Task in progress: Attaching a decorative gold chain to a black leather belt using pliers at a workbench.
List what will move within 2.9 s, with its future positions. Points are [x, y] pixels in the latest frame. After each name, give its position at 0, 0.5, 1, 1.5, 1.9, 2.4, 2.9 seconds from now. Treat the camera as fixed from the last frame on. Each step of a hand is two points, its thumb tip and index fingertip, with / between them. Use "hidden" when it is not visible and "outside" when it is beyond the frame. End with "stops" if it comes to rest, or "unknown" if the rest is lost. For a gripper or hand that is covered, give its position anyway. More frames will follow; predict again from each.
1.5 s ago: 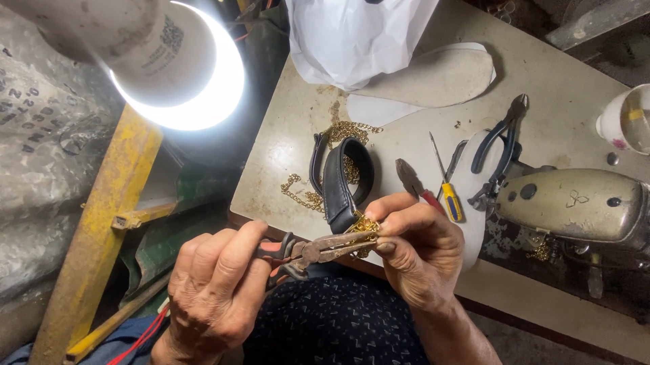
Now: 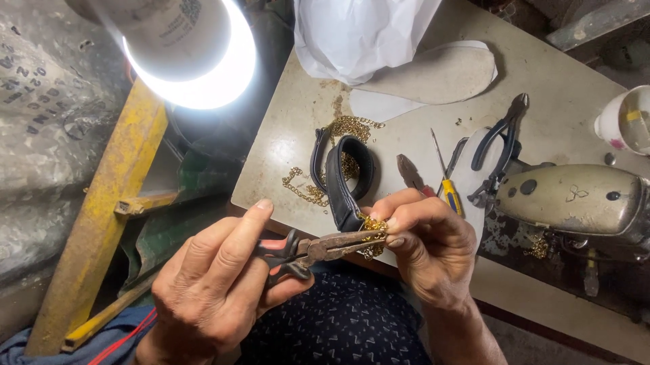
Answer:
rusty needle-nose pliers: [317, 250] [319, 257] [309, 250] [285, 208] [289, 230] [279, 231] [258, 192]
black leather belt: [340, 182] [337, 185] [333, 184] [324, 168] [320, 164] [318, 164] [304, 136]
gold chain: [373, 233] [372, 240] [368, 241] [350, 207] [346, 205] [333, 210] [314, 163]
left hand: [311, 278]/[272, 243] [313, 293]/[256, 279] [283, 266]/[268, 265] [293, 234]/[285, 240] [269, 247]/[258, 236] [257, 246]/[246, 231] [235, 212]/[228, 203]
right hand: [395, 236]/[392, 228] [393, 241]/[389, 236] [384, 241]/[389, 231] [366, 204]/[373, 194] [358, 206]/[380, 189] [345, 209]/[370, 183] [328, 158]/[352, 132]

